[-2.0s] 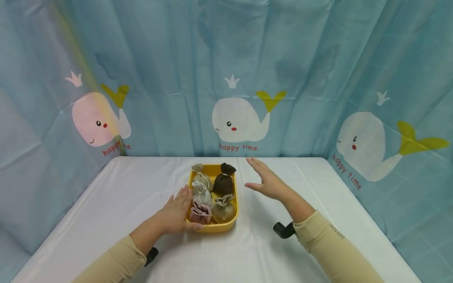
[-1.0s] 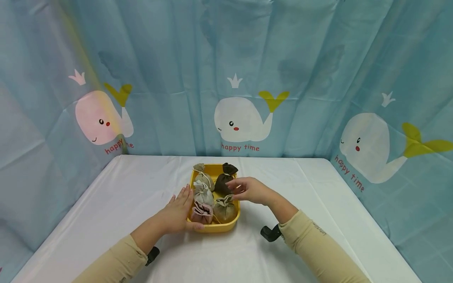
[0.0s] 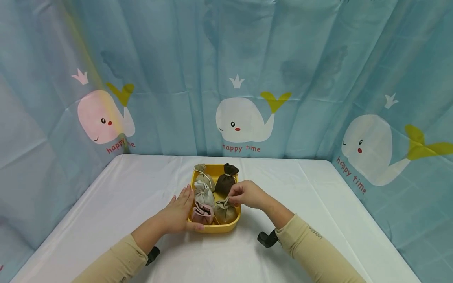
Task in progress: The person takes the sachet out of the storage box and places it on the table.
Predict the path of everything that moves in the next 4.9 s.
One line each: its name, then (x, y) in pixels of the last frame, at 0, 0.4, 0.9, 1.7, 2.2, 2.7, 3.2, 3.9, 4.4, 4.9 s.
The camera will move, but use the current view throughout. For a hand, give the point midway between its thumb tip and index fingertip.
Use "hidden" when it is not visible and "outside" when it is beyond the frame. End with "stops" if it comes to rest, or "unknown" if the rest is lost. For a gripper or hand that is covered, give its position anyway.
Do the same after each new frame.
khaki fabric sachet: (225, 211) (226, 211) (226, 208) (235, 189) (256, 178) (269, 177) (276, 180) (275, 184) stops
right hand: (224, 203) (224, 201) (224, 195) (237, 175) (258, 163) (273, 165) (279, 169) (279, 173) (281, 169) (274, 162)

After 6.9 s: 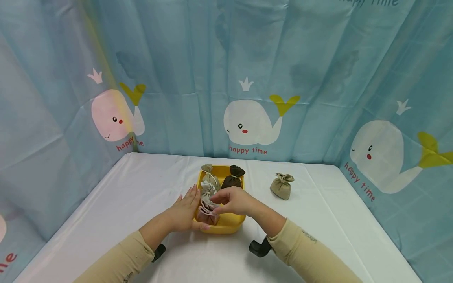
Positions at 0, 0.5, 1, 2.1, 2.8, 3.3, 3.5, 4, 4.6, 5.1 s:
pink fabric sachet: (208, 215) (208, 215) (209, 214) (213, 211) (217, 203) (224, 196) (230, 193) (246, 184) (260, 177) (262, 180)
right hand: (206, 209) (205, 213) (203, 214) (211, 202) (218, 191) (227, 184) (232, 181) (250, 171) (263, 166) (265, 170)

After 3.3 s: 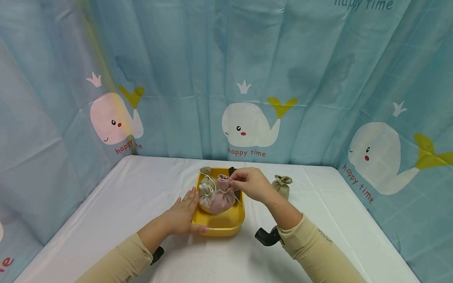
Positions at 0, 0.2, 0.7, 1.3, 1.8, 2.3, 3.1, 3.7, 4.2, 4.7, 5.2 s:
pink fabric sachet: (222, 197) (227, 194) (244, 185) (257, 179) (260, 181) (260, 182) stops
right hand: (225, 186) (230, 182) (248, 172) (261, 167) (263, 171) (263, 173) (265, 176) (267, 171) (260, 169) (241, 174) (220, 182)

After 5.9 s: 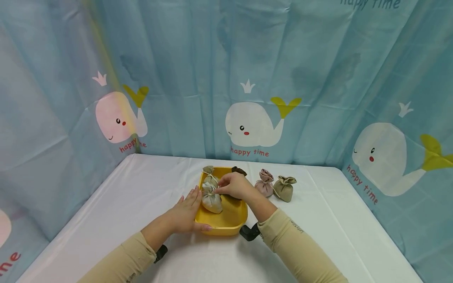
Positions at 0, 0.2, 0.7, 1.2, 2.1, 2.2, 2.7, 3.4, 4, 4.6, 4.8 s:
off-white fabric sachet: (212, 200) (212, 200) (212, 199) (212, 199) (212, 195) (212, 194) (218, 190) (232, 185) (248, 183) (260, 191) (262, 192)
right hand: (211, 191) (210, 192) (208, 193) (208, 189) (210, 184) (211, 183) (218, 179) (234, 173) (252, 171) (265, 179) (267, 181)

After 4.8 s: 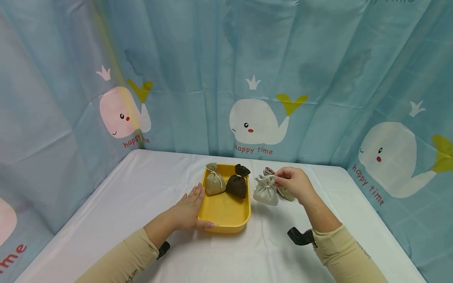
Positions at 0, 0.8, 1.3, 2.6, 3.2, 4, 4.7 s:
off-white fabric sachet: (265, 191) (270, 197) (270, 197) (267, 200) stops
right hand: (271, 180) (274, 187) (274, 185) (277, 182) (269, 174) (244, 167) (240, 171)

